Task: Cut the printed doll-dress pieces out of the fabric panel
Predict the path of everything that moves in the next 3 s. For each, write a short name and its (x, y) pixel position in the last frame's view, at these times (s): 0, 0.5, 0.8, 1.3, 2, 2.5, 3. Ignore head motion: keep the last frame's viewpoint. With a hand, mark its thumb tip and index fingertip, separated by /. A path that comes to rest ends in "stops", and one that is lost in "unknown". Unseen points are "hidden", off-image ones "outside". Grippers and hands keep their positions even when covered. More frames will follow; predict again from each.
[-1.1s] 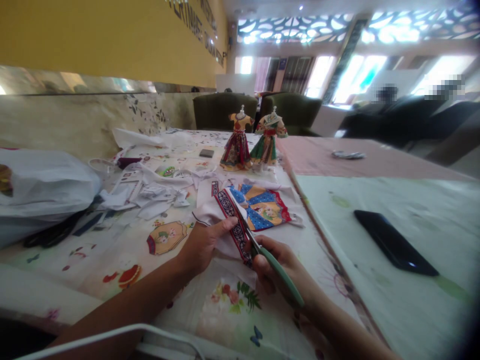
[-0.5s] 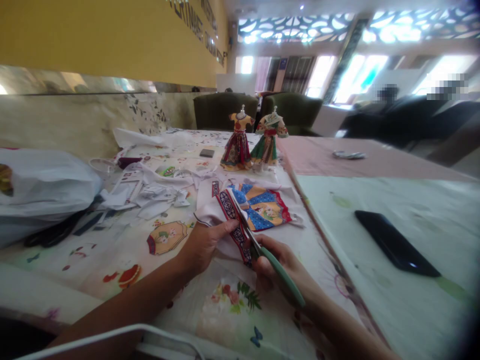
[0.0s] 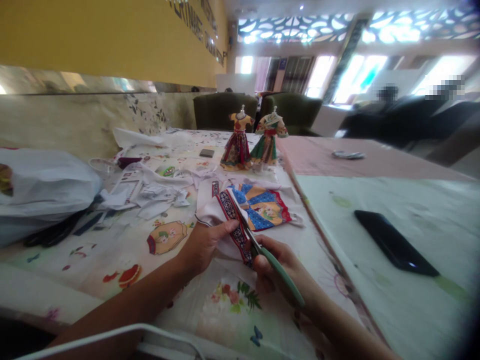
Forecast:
green-handled scissors: (262, 250) (260, 248) (260, 248) (260, 249) (264, 250) (277, 233) (283, 233)
left hand: (241, 219)/(240, 203) (241, 220)/(239, 203) (244, 221)/(242, 203) (244, 222)/(243, 209) (237, 214)/(235, 203) (227, 205)/(221, 193) (214, 201)/(220, 194)
right hand: (251, 256)/(250, 258) (252, 256)/(247, 255) (253, 257)/(247, 252) (251, 254)/(248, 256) (254, 261)/(251, 253) (270, 242)/(275, 235) (289, 238)/(280, 224)

